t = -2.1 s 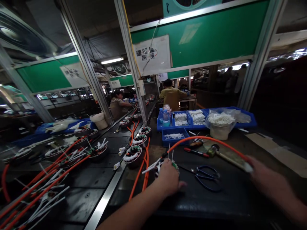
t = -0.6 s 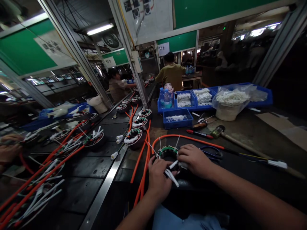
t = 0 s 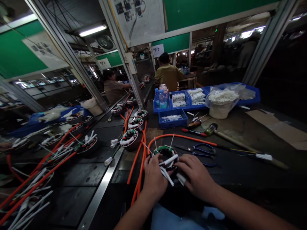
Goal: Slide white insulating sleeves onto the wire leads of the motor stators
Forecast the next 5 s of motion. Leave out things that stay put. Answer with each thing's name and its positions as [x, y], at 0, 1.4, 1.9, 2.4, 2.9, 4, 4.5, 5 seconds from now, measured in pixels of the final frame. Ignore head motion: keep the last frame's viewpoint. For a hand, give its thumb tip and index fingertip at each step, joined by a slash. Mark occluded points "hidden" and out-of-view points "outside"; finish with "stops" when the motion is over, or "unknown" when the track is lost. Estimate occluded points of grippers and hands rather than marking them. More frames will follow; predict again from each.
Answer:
left hand: [166, 170]/[163, 156] [173, 176]/[166, 166] [174, 174]/[167, 172] [167, 172]/[168, 160] [169, 168]/[170, 167] unknown
right hand: [184, 176]/[173, 167] [178, 165]/[169, 167] [175, 162]/[172, 164] [178, 167]/[170, 157] [176, 166]/[169, 163] [181, 105]/[180, 103] [174, 103]/[174, 102] [182, 113]/[182, 109]

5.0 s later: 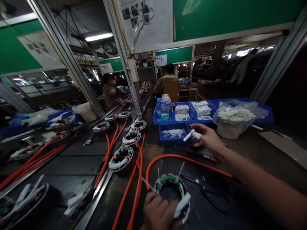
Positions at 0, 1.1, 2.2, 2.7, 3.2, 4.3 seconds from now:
motor stator with orange cable: hidden [171, 201] [177, 208] [174, 204] stops
white insulating sleeve: [189, 135] [185, 207] [182, 217] stops
right hand: [192, 133]/[191, 127] outside/[181, 227] [207, 209]/[194, 203] [191, 199]/[186, 198] [190, 194]/[190, 197] [195, 212]/[187, 212]

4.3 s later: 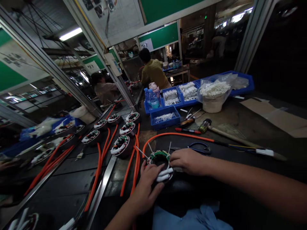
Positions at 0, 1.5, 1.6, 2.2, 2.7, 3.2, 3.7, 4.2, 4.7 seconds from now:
motor stator with orange cable: [160, 166] [161, 166] [160, 168] [160, 160] [161, 160] stops
white cable tie: hidden hidden hidden hidden hidden [208, 99] [184, 188] [185, 187] [176, 168]
left hand: [164, 183]/[167, 167] [165, 178]/[166, 179] [165, 177]/[165, 178] [165, 168]/[170, 161] [164, 169]/[170, 158] [165, 169]/[170, 159] [167, 169]/[170, 159] stops
right hand: [174, 169]/[170, 170] [171, 167]/[169, 167] [171, 171]/[168, 170] [172, 161]/[168, 159] [212, 95]/[209, 93] [213, 105]/[211, 101] [217, 224]/[210, 218] [216, 222]/[211, 222] [177, 176]/[178, 171]

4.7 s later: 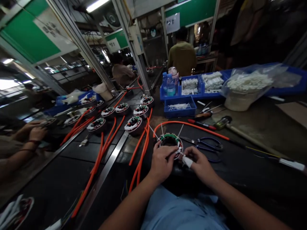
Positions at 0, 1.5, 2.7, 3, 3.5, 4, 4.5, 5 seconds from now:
white cable tie: [183, 155] [180, 131] [175, 137] stops
white cable tie: hidden hidden hidden hidden hidden [210, 130] [193, 172] [190, 176]
left hand: [174, 154]/[179, 147] [173, 156]/[171, 155] [177, 154]/[182, 146] [177, 154]/[182, 146] [176, 153]/[183, 146] [175, 153]/[179, 142] stops
right hand: [182, 161]/[184, 158] [175, 151]/[176, 152] [247, 90]/[243, 88] [253, 87]/[249, 85] [257, 84]/[252, 79] [220, 156]/[211, 153] [218, 221]/[210, 207] [220, 229]/[209, 211]

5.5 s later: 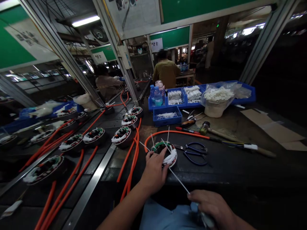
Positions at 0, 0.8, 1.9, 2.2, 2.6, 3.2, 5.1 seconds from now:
white cable tie: [179, 181] [175, 171] [172, 162] hidden hidden hidden hidden
left hand: [167, 164]/[168, 149] [167, 164]/[165, 146] [167, 163]/[173, 158] [165, 164]/[172, 157] [167, 164]/[168, 163] [167, 164]/[167, 161] [168, 167]/[173, 153]
right hand: [208, 228]/[195, 210] [189, 196]/[181, 189] [172, 166]/[176, 163] [172, 163]/[172, 164] [167, 153]/[169, 152] [165, 153]/[166, 153] [207, 195]/[201, 193]

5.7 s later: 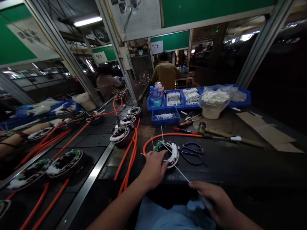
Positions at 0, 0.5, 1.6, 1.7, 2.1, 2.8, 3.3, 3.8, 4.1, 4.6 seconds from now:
blue-handled scissors: [189, 151] [189, 151] [189, 151] [189, 151] [189, 151] [185, 152] [195, 155] [192, 162] [193, 162] [188, 154]
white cable tie: [182, 174] [176, 167] [174, 164] [174, 164] [178, 176] [163, 154] [163, 155] hidden hidden hidden
left hand: [167, 162]/[169, 152] [167, 164]/[175, 158] [172, 170]/[168, 165] [174, 171]/[169, 164] [171, 169]/[168, 165] [163, 176]/[165, 160] [163, 171]/[164, 159] [170, 155]/[171, 153] [170, 154]/[170, 154] [174, 142]/[175, 135]
right hand: [201, 199]/[193, 193] [179, 174]/[178, 168] [170, 159]/[175, 160] [171, 159]/[171, 158] [173, 165]/[172, 167] [190, 153]/[183, 146] [202, 161]/[191, 148] [196, 158]/[189, 158] [196, 160]/[189, 160] [192, 153]/[185, 150]

